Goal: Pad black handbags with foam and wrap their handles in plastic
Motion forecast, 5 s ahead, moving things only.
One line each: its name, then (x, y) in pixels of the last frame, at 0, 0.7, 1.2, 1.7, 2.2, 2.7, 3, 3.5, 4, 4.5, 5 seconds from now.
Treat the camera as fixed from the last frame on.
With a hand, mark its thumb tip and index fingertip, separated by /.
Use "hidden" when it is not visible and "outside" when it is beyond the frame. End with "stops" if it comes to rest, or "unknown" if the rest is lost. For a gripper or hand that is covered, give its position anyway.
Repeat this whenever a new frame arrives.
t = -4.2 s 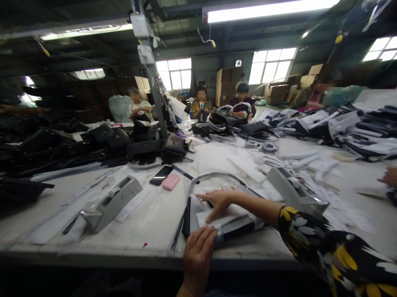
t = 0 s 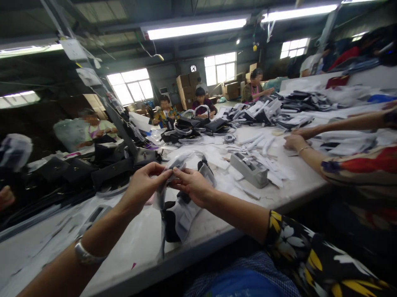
black handbag padded with white foam: (185, 208) (190, 205) (193, 197) (197, 191) (196, 194) (192, 197) (192, 197) (193, 205) (189, 207) stops
coiled strap in plastic: (172, 175) (179, 174) (180, 173) (180, 172) (181, 171) (177, 172) (178, 172) (186, 177) stops
narrow white foam strip: hidden hidden hidden (279, 159) (225, 169) (222, 176) (207, 177) (189, 171) (173, 170) (184, 175) (183, 176)
right hand: (172, 168)/(171, 172) (193, 172)/(186, 175) (270, 159)/(273, 159) (274, 157)/(276, 158) (235, 174)/(235, 175) (228, 178)/(227, 182) (218, 179)/(217, 186) (189, 180)/(188, 184) (187, 173)/(189, 181) (189, 177)/(184, 176) (187, 173)/(184, 175)

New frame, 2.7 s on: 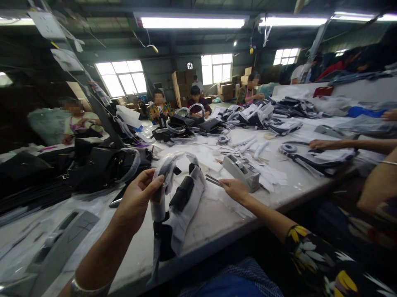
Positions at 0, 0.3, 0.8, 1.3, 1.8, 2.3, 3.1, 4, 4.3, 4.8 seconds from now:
black handbag padded with white foam: (180, 206) (180, 206) (181, 218) (174, 221) (170, 221) (174, 218) (185, 203) (185, 200) (186, 203) (184, 205)
coiled strap in plastic: (165, 177) (166, 176) (175, 183) (178, 181) (175, 183) (176, 182) (176, 179) (170, 184) stops
narrow white foam strip: (213, 180) (198, 182) (179, 177) (159, 175) (172, 182) (171, 182) (172, 179) (167, 182) stops
left hand: (165, 176)/(162, 172) (165, 175)/(162, 172) (176, 183)/(169, 175) (173, 179)/(147, 161) (171, 183)/(162, 166) (171, 185)/(172, 177) (175, 194)/(167, 173) (173, 183)/(162, 175) stops
right hand: (220, 182)/(218, 186) (210, 185)/(208, 192) (177, 187)/(177, 190) (175, 179)/(177, 189) (178, 185)/(171, 183) (176, 179)/(173, 180) (174, 182)/(174, 187) (246, 166)/(249, 172) (255, 161)/(253, 168) (256, 182)/(260, 187)

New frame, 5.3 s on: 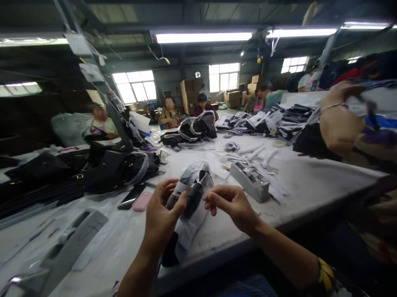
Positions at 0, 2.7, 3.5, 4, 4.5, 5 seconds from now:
black handbag padded with white foam: (186, 214) (191, 203) (190, 223) stops
coiled strap in plastic: (181, 191) (183, 191) (190, 197) (190, 197) hidden hidden
brown hang tag with string: hidden (226, 147) (225, 167) (230, 182) (230, 198) (249, 201)
left hand: (187, 192)/(177, 181) (169, 193)/(168, 185) (225, 166)/(222, 168) (227, 162)/(221, 169) (223, 168)/(223, 172) (222, 178)/(220, 184)
right hand: (208, 196)/(205, 201) (224, 144)/(224, 145) (224, 161)/(221, 161) (226, 190)/(219, 181) (227, 201)/(218, 193) (253, 201)/(250, 196)

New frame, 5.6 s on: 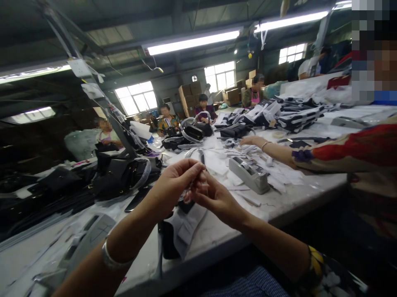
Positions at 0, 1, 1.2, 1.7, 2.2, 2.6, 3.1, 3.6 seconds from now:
black handbag padded with white foam: (183, 221) (168, 213) (165, 212) (165, 212) (165, 212) (165, 212) (171, 208) (172, 209)
brown hang tag with string: (198, 186) (179, 212) (189, 227) (172, 225) (163, 212) (157, 216) (172, 232) (188, 249)
left hand: (203, 165)/(204, 172) (170, 208)/(173, 209) (155, 205)/(161, 210) (145, 217)/(147, 207) (150, 215)/(157, 205) (158, 218)/(159, 211) (143, 246)/(137, 244) (195, 266)/(203, 259)
right hand: (197, 193)/(193, 169) (172, 202)/(172, 210) (180, 206)/(175, 208) (179, 225)/(176, 212) (166, 210)/(164, 204) (161, 218)/(148, 197) (171, 216)/(164, 203) (172, 215)/(156, 206)

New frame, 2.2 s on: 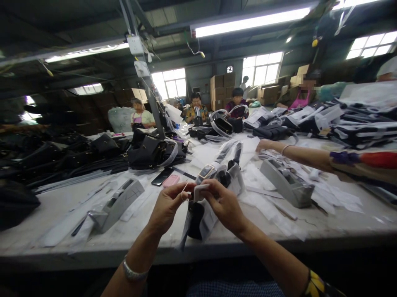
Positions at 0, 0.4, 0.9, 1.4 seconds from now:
brown hang tag with string: (200, 193) (197, 195) (208, 214) (221, 235)
left hand: (191, 192)/(194, 185) (198, 197)/(199, 191) (177, 217)/(170, 214) (229, 255)/(238, 250)
right hand: (203, 192)/(201, 186) (198, 198)/(190, 175) (209, 200)/(204, 185) (205, 199)/(192, 185)

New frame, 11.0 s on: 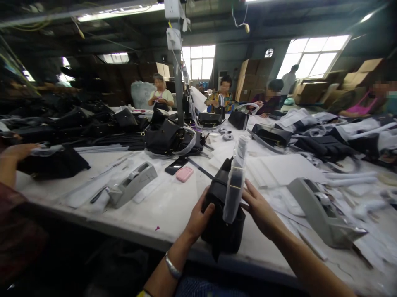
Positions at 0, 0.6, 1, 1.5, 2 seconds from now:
small white foam sheet: hidden (166, 196) (164, 192) (182, 234) (190, 275)
left hand: (213, 202)/(210, 187) (167, 188)/(163, 189) (167, 185)/(164, 186) (185, 232)/(178, 225) (195, 255)/(192, 252)
right hand: (246, 188)/(248, 175) (237, 251)/(230, 247) (216, 278)/(206, 275) (196, 247)/(194, 226) (216, 262)/(213, 266)

